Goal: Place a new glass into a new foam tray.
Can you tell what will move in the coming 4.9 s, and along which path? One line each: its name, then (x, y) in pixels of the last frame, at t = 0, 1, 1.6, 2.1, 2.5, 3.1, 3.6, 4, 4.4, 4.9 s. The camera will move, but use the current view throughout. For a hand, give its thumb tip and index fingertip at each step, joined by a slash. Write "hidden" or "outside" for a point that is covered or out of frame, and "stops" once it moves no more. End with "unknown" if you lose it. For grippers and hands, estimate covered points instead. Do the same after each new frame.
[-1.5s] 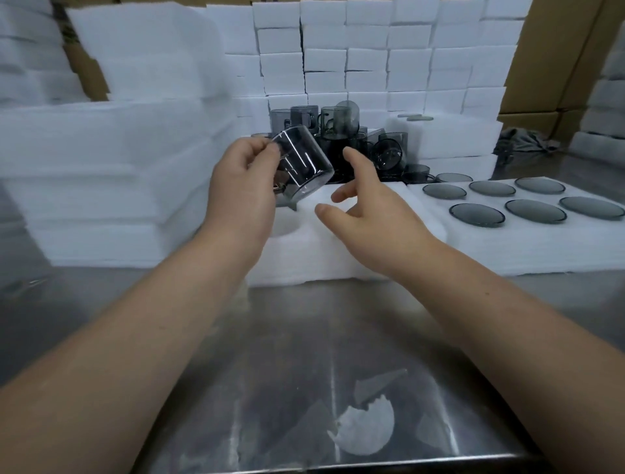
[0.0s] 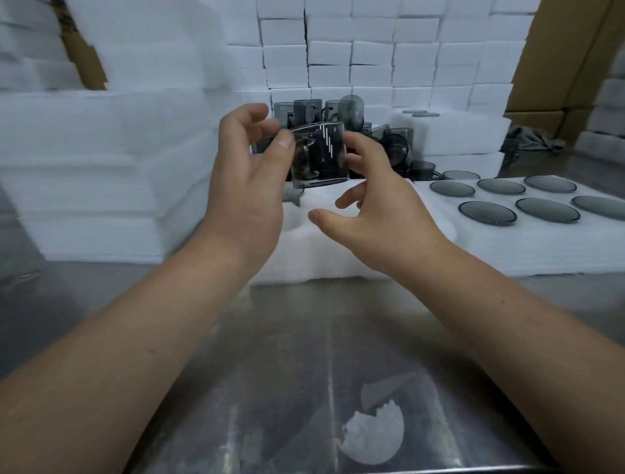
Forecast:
smoky gray glass mug: (318, 154) (346, 140) (336, 154) (339, 154) (335, 142) (330, 145) (322, 155) (320, 147) (320, 156) (330, 177)
left hand: (287, 129)/(277, 105) (321, 183)/(325, 104) (325, 162)/(310, 110) (332, 174)/(322, 107) (329, 182)/(309, 102) (328, 178)/(312, 135) (343, 195)/(318, 165) (339, 185)/(319, 149) (327, 187)/(303, 132) (333, 209)/(323, 140)
right hand: (303, 209)/(332, 124) (331, 160)/(354, 138) (371, 134)/(330, 165) (373, 133)/(329, 171) (363, 136)/(338, 141) (371, 128)/(346, 109) (379, 135)/(366, 98) (381, 134)/(370, 106) (384, 127)/(361, 127) (321, 185)/(346, 125)

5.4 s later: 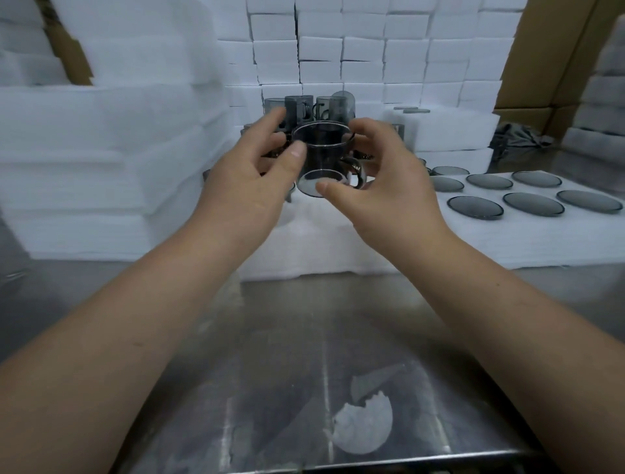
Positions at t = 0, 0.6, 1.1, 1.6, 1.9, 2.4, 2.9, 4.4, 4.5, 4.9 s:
smoky gray glass mug: (323, 158) (291, 148) (298, 142) (329, 166) (328, 171) (329, 185) hidden (326, 187) stops
smoky gray glass mug: hidden hidden hidden hidden hidden hidden hidden hidden (244, 160) (228, 78)
left hand: (307, 143)/(290, 96) (311, 154)/(290, 111) (308, 139)/(291, 128) (345, 159)/(322, 132) (342, 163)/(322, 133) (344, 158)/(342, 156) (358, 188)/(350, 167) unknown
right hand: (313, 179)/(335, 121) (331, 171)/(339, 119) (392, 157)/(380, 132) (412, 150)/(414, 125) (408, 151)/(410, 127) (402, 150)/(405, 129) (396, 149)/(398, 129) (353, 181)/(345, 184) (354, 180)/(346, 183) (353, 178)/(348, 177)

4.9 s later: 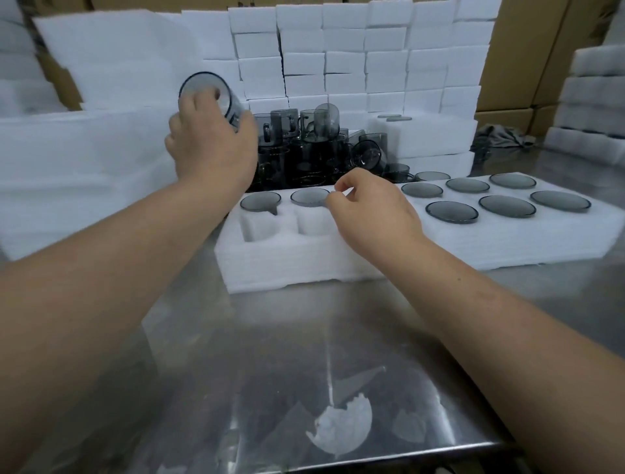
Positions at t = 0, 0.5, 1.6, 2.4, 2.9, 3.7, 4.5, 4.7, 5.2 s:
smoky gray glass mug: (211, 101) (302, 187) (320, 163) (310, 171) (314, 162) (305, 162) (302, 161) (296, 156) (240, 125)
left hand: (239, 107)/(217, 93) (281, 136)/(290, 161) (317, 188)/(292, 148) (300, 178)/(283, 145) (308, 189)/(300, 159) (312, 192)/(286, 152) (319, 193)/(274, 132) (309, 178)/(280, 139) (213, 132)/(256, 135)
right hand: (334, 190)/(330, 188) (328, 175)/(320, 157) (310, 166)/(339, 131) (333, 156)/(313, 153) (326, 166)/(342, 131) (324, 194)/(318, 144) (329, 187)/(318, 132) (331, 179)/(332, 120) (333, 176)/(338, 126)

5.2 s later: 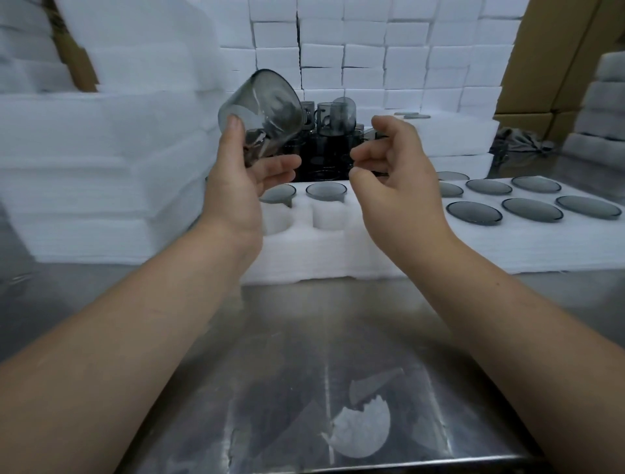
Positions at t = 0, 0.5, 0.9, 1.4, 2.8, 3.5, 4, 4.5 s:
smoky gray glass mug: (262, 110) (305, 148) (318, 148) (397, 135) (379, 171) (376, 176) (372, 183) (370, 187)
left hand: (234, 116)/(277, 123) (303, 143)/(295, 146) (336, 169)/(313, 127) (350, 214)/(341, 148) (349, 218)/(346, 203) stops
right hand: (356, 168)/(363, 117) (347, 167)/(342, 126) (321, 171)/(334, 124) (372, 144)/(415, 96) (361, 171)/(392, 141) (375, 160)/(382, 164) (368, 176)/(358, 161) (373, 180)/(356, 155)

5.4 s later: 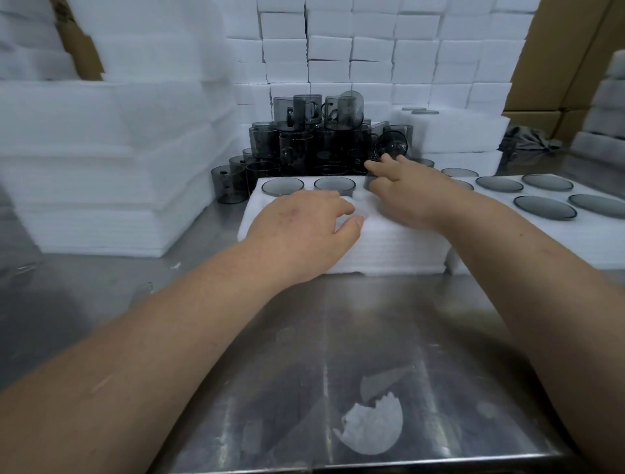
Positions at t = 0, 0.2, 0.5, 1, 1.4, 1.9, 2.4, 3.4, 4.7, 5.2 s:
dark smoky glass mug: hidden hidden hidden hidden hidden hidden hidden (318, 144) (346, 143) (350, 138)
left hand: (359, 211)/(355, 202) (359, 212)/(355, 202) (360, 213)/(355, 203) (359, 213)/(355, 203) (361, 212)/(357, 199) (340, 193)/(349, 191) (299, 155)/(285, 108) (318, 150)/(304, 162) (332, 172)/(311, 117) (351, 182)/(300, 102)
right hand: (372, 175)/(362, 156) (368, 185)/(357, 172) (370, 185)/(360, 172) (352, 188)/(359, 174) (415, 140)/(401, 158) (348, 191)/(333, 189) (348, 195)/(338, 183) (348, 184)/(355, 144) (329, 174)/(344, 120) (357, 151)/(342, 134)

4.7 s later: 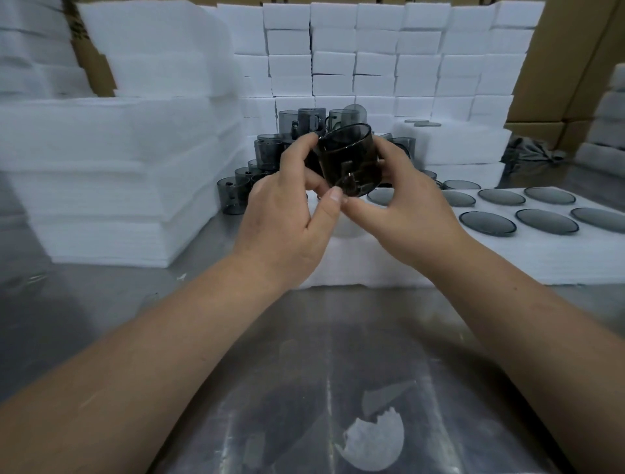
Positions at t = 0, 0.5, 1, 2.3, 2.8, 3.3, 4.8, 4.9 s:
dark smoky glass mug: (349, 159) (352, 155) (346, 162) (339, 177) (337, 157) (342, 145) (361, 162) (351, 169)
left hand: (334, 187)/(315, 134) (353, 197)/(304, 120) (355, 193)/(317, 130) (343, 177)/(324, 181) (343, 180)/(314, 124) (347, 179)/(321, 128) (336, 167)/(316, 111) (340, 171)/(334, 130)
right hand: (331, 189)/(346, 137) (359, 168)/(344, 151) (369, 147)/(345, 188) (384, 166)/(350, 160) (399, 141)/(362, 158) (373, 141)/(343, 172) (387, 130)/(329, 157) (381, 135)/(323, 170)

